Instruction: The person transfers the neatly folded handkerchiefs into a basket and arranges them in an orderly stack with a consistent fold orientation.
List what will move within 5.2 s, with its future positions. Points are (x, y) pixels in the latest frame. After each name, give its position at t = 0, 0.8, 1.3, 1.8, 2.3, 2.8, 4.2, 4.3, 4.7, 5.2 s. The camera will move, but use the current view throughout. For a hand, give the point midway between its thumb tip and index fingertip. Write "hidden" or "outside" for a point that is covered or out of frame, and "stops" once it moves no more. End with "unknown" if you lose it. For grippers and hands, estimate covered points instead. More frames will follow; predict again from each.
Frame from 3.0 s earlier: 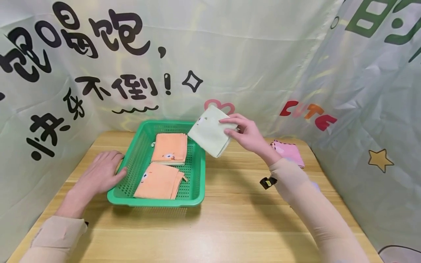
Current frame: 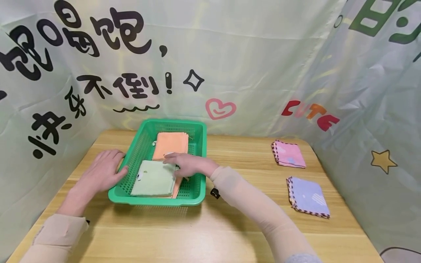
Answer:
pink handkerchief with striped trim: (288, 154) (288, 154) (288, 154) (288, 154) (288, 154) (289, 154) (290, 154) (290, 152) (280, 147) (261, 140)
right hand: (170, 169) (195, 150) (234, 142) (276, 144) (300, 149) (302, 157) (303, 151) (302, 150) (293, 144) (275, 136)

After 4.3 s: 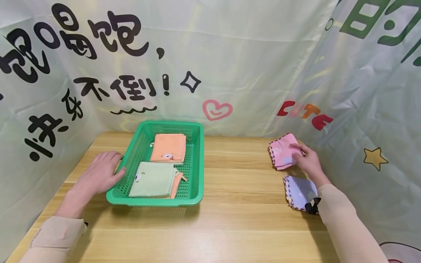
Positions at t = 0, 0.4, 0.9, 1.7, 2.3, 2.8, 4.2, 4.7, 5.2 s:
pink handkerchief with striped trim: (285, 151) (276, 146) (258, 139) (213, 136) (184, 135) (168, 141) stops
right hand: (297, 149) (289, 143) (271, 135) (226, 130) (196, 129) (177, 132) (177, 135) (176, 129) (187, 119)

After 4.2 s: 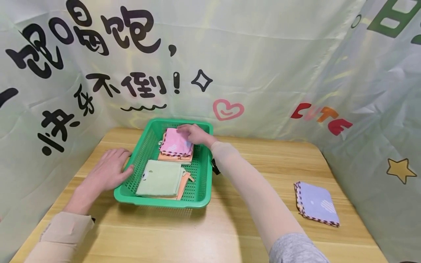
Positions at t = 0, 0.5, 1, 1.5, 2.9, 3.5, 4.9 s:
lavender handkerchief with striped trim: (316, 203) (316, 203) (316, 203) (316, 203) (316, 203) (316, 203) (300, 199)
right hand: (186, 134) (185, 128) (197, 119) (223, 117) (296, 165) (308, 186) (302, 180)

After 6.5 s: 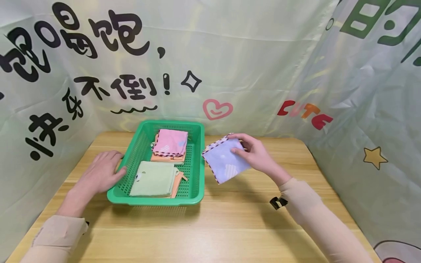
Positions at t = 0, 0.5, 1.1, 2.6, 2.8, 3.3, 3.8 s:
lavender handkerchief with striped trim: (227, 159) (199, 154) (165, 163) (154, 176) stops
right hand: (233, 144) (206, 140) (175, 149) (169, 174) (169, 173) (166, 180) (166, 178)

